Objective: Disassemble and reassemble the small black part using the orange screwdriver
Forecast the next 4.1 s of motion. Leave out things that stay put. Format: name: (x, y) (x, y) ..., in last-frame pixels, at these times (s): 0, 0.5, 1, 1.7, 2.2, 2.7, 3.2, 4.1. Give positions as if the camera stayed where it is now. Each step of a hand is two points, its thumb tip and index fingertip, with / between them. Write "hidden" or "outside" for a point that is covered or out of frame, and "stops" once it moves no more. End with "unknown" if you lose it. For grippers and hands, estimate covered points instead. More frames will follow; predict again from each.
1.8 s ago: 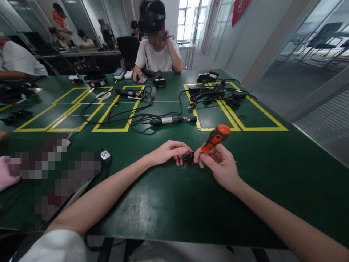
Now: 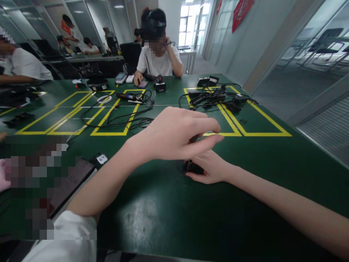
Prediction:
orange and black screwdriver: (194, 140) (191, 140) (189, 141) (186, 142) (189, 141) (190, 147) (189, 146) (186, 144)
left hand: (206, 136)/(211, 139) (204, 135)/(204, 139) (205, 137)/(203, 145) (199, 138)/(194, 140) (212, 147)/(210, 133) (199, 151)/(236, 140) unknown

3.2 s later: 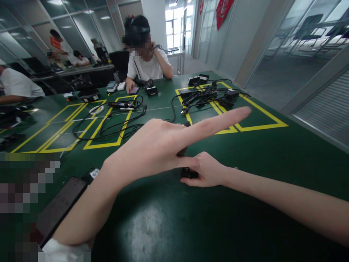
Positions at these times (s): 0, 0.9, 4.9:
orange and black screwdriver: (180, 153) (178, 151) (186, 161)
small black part: (189, 172) (189, 174) (199, 177)

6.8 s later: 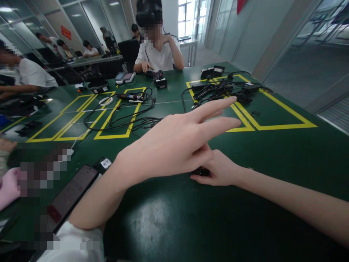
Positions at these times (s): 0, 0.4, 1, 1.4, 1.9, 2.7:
small black part: (201, 172) (204, 173) (208, 174) (200, 172) (202, 172) (205, 173)
left hand: (203, 141)/(236, 136) (209, 148)/(222, 147) (213, 145)/(218, 142) (215, 144)/(222, 143) (207, 146)/(222, 147) (210, 143)/(240, 137)

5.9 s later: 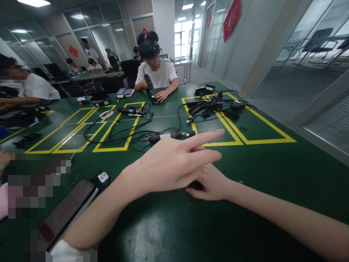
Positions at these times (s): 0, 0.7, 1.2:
orange and black screwdriver: (193, 151) (188, 162) (189, 164)

